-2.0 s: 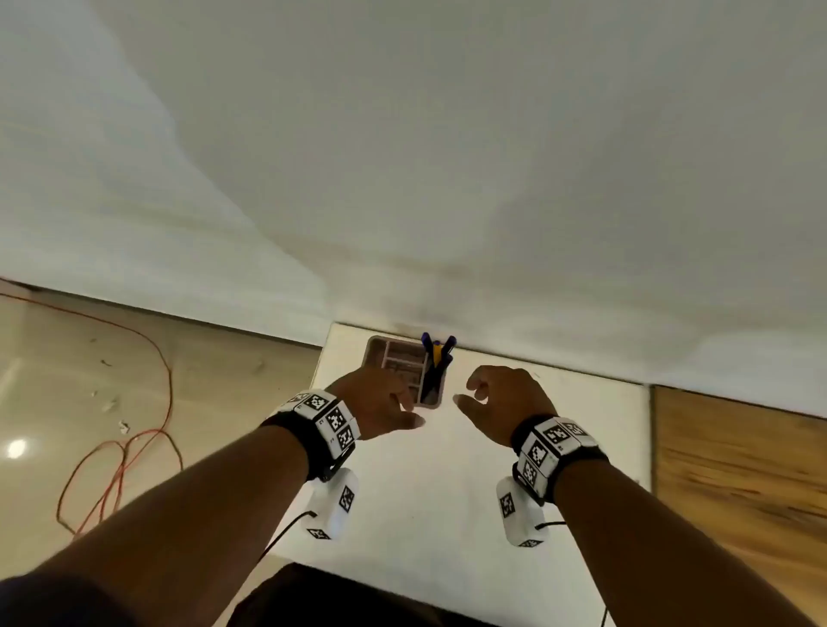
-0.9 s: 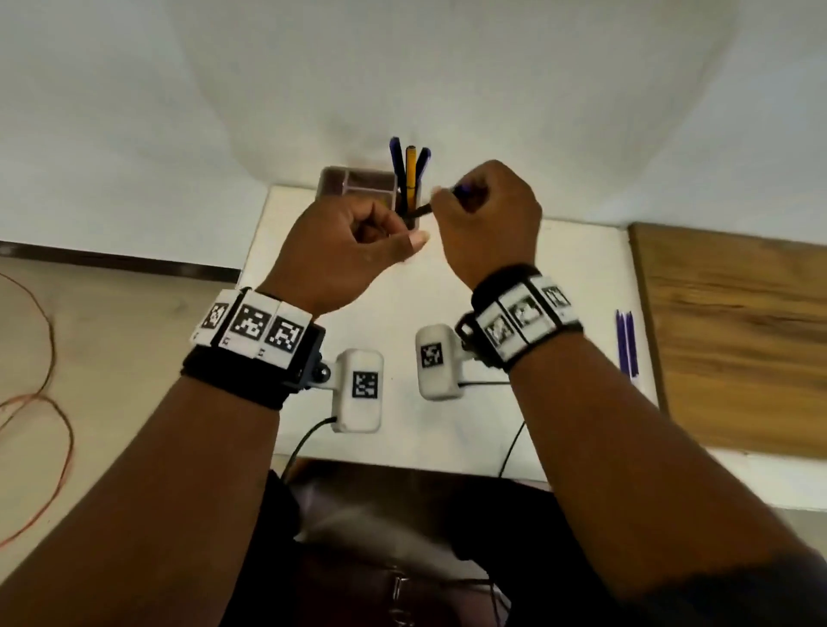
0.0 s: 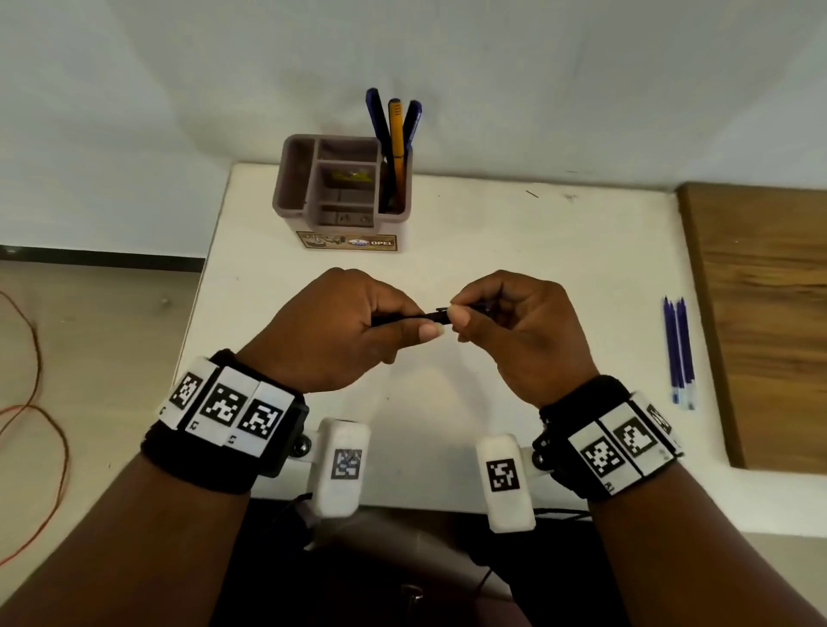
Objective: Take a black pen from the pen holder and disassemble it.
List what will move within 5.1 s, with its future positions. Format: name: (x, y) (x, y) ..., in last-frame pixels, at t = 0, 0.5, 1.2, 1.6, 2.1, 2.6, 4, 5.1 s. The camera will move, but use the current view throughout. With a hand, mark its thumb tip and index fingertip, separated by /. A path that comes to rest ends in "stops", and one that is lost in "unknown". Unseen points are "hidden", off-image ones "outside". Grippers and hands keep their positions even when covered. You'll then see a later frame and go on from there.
black pen (barrel): (407, 318) (405, 321) (404, 323) (387, 309) (408, 321) (400, 315) (399, 318) (388, 305)
black pen cap: (465, 312) (460, 318) (464, 320) (483, 317) hidden hidden hidden (485, 317)
black and blue pen tip section: hidden hidden hidden (429, 306) (454, 319) (450, 314) (441, 320) (507, 301)
left hand: (438, 321)/(427, 339) (437, 330)/(432, 324) (433, 331)/(425, 336) (420, 316)/(415, 315) (436, 326)/(433, 315) (430, 310)/(411, 337) (435, 333)/(431, 319) (427, 307)/(427, 306)
right hand: (449, 310)/(458, 308) (444, 317)/(442, 314) (456, 317)/(454, 316) (468, 324)/(472, 316) (481, 273)/(471, 320) (457, 314)/(453, 314) (449, 313)/(444, 315) (505, 303)/(510, 301)

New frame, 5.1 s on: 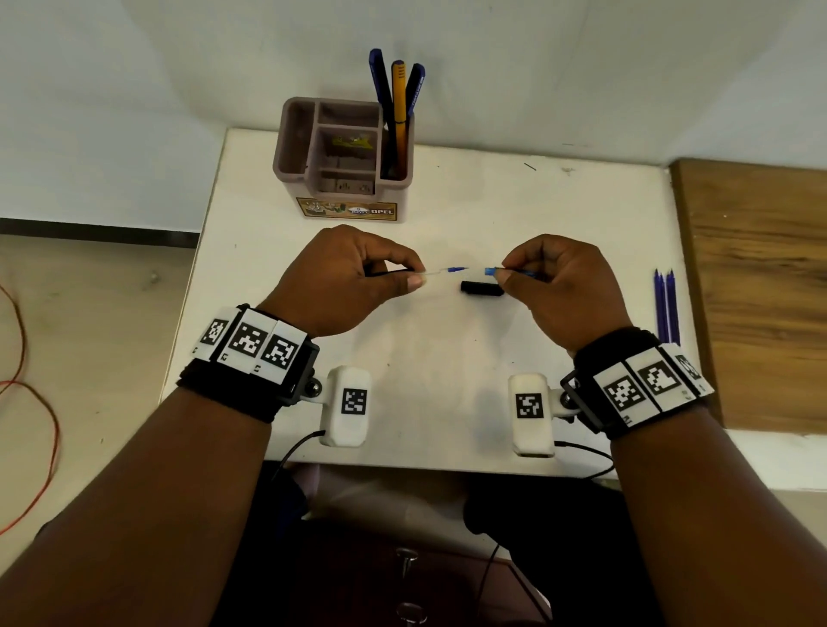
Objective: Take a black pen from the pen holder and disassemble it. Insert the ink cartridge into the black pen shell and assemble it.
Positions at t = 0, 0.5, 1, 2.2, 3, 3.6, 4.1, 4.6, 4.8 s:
black pen (barrel): (385, 271) (389, 284) (391, 289) (442, 319) (461, 318) hidden hidden (427, 329) (435, 325)
black and blue pen tip section: (501, 271) (480, 304) (474, 299) (482, 303) stops
clear empty ink refill: (439, 270) (438, 284) (439, 291) (540, 228) (523, 237) stops
blue ink refill: hidden hidden hidden hidden hidden (663, 316) (651, 301) (535, 302) (519, 277)
left hand: (423, 274)/(424, 273) (427, 290)/(427, 282) (426, 294)/(428, 288) (461, 324)/(464, 311) (470, 319)/(463, 300) (533, 374)/(524, 346) (531, 368)/(520, 339) (428, 361)/(390, 264) (437, 341)/(422, 294)
right hand: (500, 271)/(505, 270) (472, 302)/(481, 296) (473, 294)/(486, 285) (585, 220)/(585, 227) (571, 224)/(577, 218) (668, 326)/(682, 347) (639, 321)/(663, 333) (524, 305)/(516, 323) (510, 281)/(502, 294)

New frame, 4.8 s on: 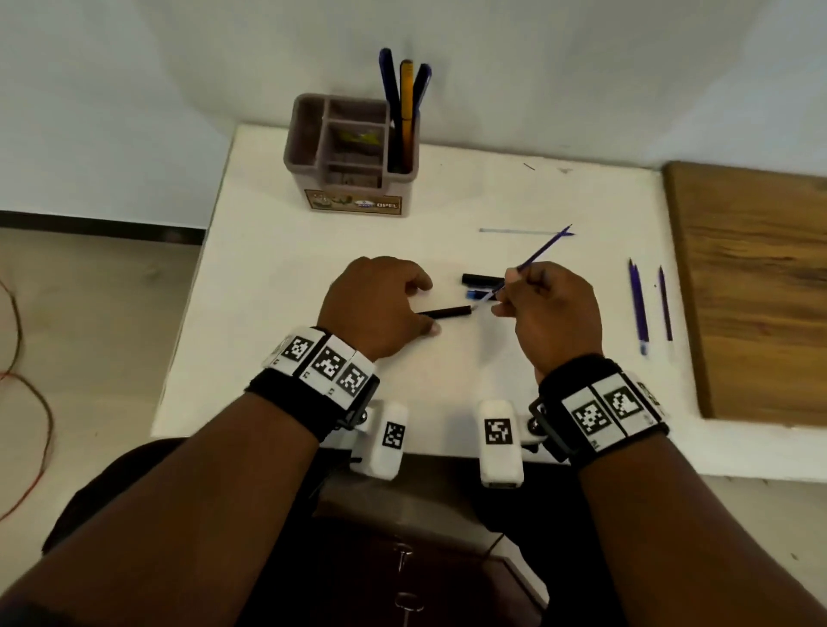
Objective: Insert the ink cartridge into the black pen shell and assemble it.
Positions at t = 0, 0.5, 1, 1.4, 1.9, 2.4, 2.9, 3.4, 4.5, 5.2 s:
black pen (barrel): (442, 313) (462, 287) (463, 275) (462, 269) (443, 258) (443, 261) (421, 244) (432, 257) (431, 267) (433, 269)
black and blue pen tip section: (482, 295) (482, 295) (482, 295) (482, 295) (482, 295) (475, 301) (529, 248) (518, 263) (486, 275) (490, 280)
blue ink refill: (523, 266) (576, 237) (575, 238) (530, 253) (500, 248) (500, 256) (478, 240) (486, 258) hidden hidden
left hand: (443, 329)/(429, 284) (473, 294)/(470, 290) (474, 275)/(476, 272) (470, 270)/(477, 262) (450, 258)/(459, 252) (447, 262)/(455, 257) (429, 245)/(438, 237) (440, 258)/(451, 253) (448, 268)/(456, 262) (448, 271)/(459, 264)
right hand: (515, 270)/(507, 284) (568, 242)/(564, 244) (564, 241)/(560, 245) (517, 253)/(506, 252) (533, 256)/(519, 270) (479, 310)/(487, 300) (546, 252)/(539, 241) (541, 258)/(526, 253) (511, 253)/(504, 295) (515, 254)/(504, 305)

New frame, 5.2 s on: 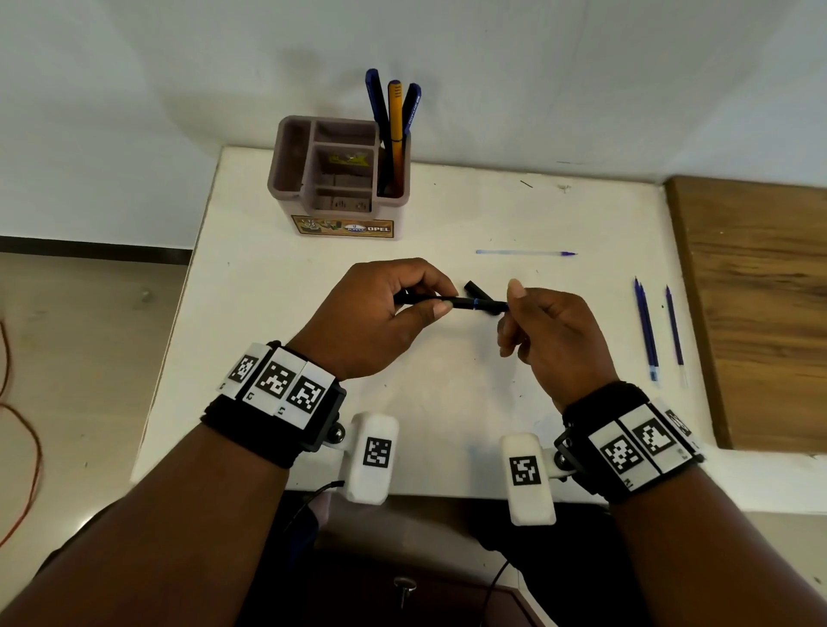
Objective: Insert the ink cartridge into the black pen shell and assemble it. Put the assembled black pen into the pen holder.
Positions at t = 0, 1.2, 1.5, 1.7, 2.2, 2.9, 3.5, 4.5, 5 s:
black pen (barrel): (426, 299) (426, 300) (420, 285) (418, 285) (420, 286) (430, 297) (426, 290) (291, 132) (295, 137)
black pen cap: (479, 293) (479, 293) (477, 311) (471, 316) (516, 284) (490, 298) (481, 288) (290, 81) (292, 108)
black and blue pen tip section: (488, 305) (492, 306) (479, 281) (478, 281) (477, 282) hidden hidden hidden hidden
left hand: (442, 301)/(454, 293) (443, 297)/(446, 300) (426, 282)/(433, 280) (425, 281)/(433, 277) (426, 284)/(433, 282) (437, 296)/(443, 292) (433, 288)/(435, 287) (260, 152)/(261, 170) (282, 157)/(288, 175)
right hand: (513, 281)/(504, 335) (525, 274)/(497, 320) (481, 323)/(477, 293) (478, 320)/(481, 317) (534, 280)/(517, 282) (501, 287)/(490, 292) (492, 277)/(480, 283) (273, 76)/(279, 58) (353, 61)/(350, 58)

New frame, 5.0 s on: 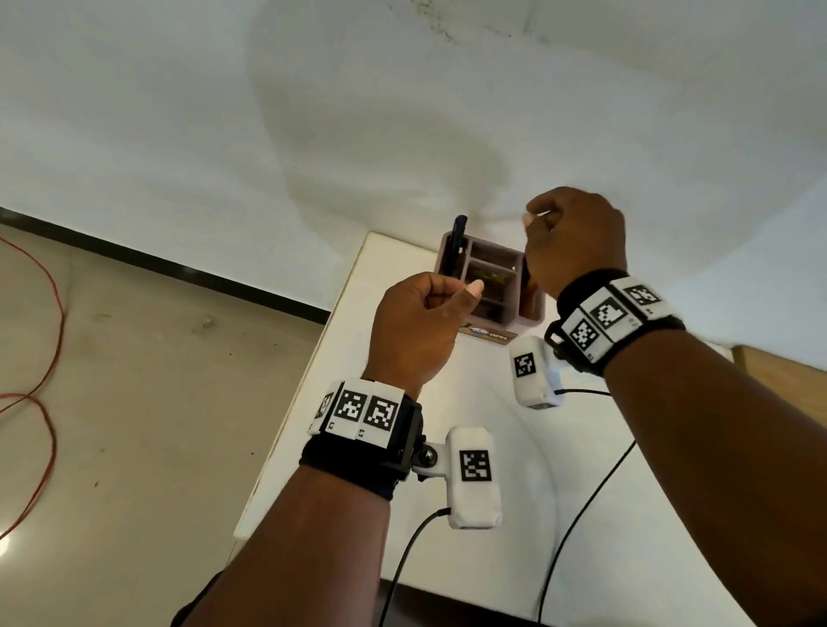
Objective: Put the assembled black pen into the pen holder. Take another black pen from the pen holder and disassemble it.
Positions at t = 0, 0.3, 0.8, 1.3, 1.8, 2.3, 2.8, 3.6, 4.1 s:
black pen (barrel): hidden (548, 265) (551, 269) (663, 332) (576, 433) (565, 426) (561, 429) (562, 431) (551, 427)
black pen cap: hidden (561, 243) (566, 248) (725, 319) (609, 434) (599, 435) (606, 443) (630, 451) (601, 443)
left hand: (475, 278)/(469, 290) (504, 303)/(496, 313) (514, 316)/(503, 326) (575, 359)/(555, 360) (594, 439)/(584, 430) (578, 431)/(577, 435) (580, 440)/(580, 440) (575, 442)/(575, 440) (568, 441)/(568, 432)
right hand: (533, 214)/(527, 209) (560, 244)/(556, 228) (559, 249)/(557, 235) (730, 297)/(738, 283) (629, 428)/(626, 425) (606, 437)/(609, 432) (592, 446)/(593, 433) (611, 442)/(615, 450) (585, 446)/(592, 438)

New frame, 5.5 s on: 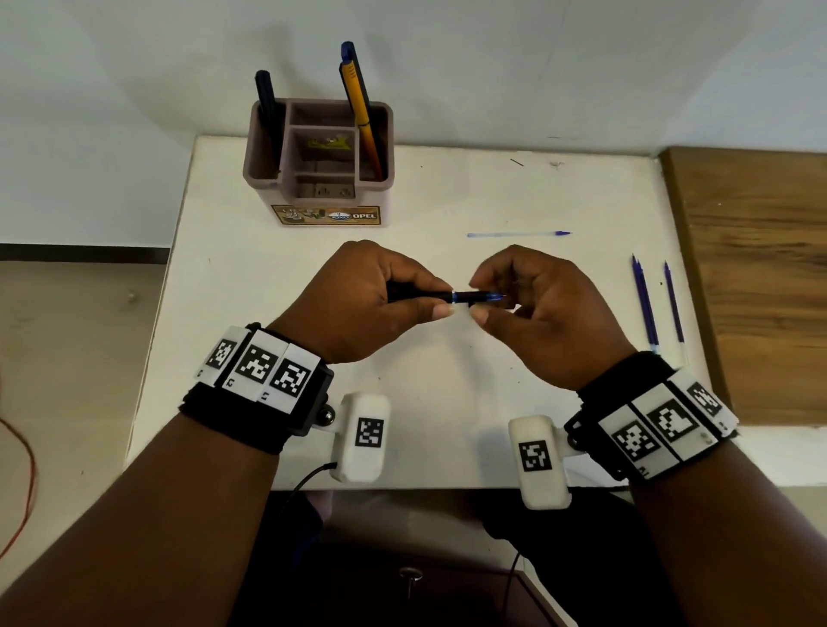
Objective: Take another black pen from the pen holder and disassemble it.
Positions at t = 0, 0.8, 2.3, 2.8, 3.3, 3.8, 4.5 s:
black pen (barrel): (417, 295) (425, 302) (421, 298) (435, 293) (473, 333) (457, 330) (457, 330)
black and blue pen tip section: (477, 297) (475, 304) (493, 312) stops
clear empty ink refill: hidden hidden (485, 302) (492, 288) (564, 233) (568, 234) (518, 235)
left hand: (449, 306)/(455, 290) (454, 315)/(459, 302) (449, 301)/(462, 293) (464, 293)/(468, 269) (501, 343)/(490, 320) (473, 273)/(460, 269) (423, 235)/(411, 250)
right hand: (471, 304)/(474, 293) (479, 292)/(481, 307) (491, 317)/(497, 303) (515, 284)/(517, 289) (603, 229)/(606, 240) (603, 234)/(606, 242) (544, 225)/(551, 240)

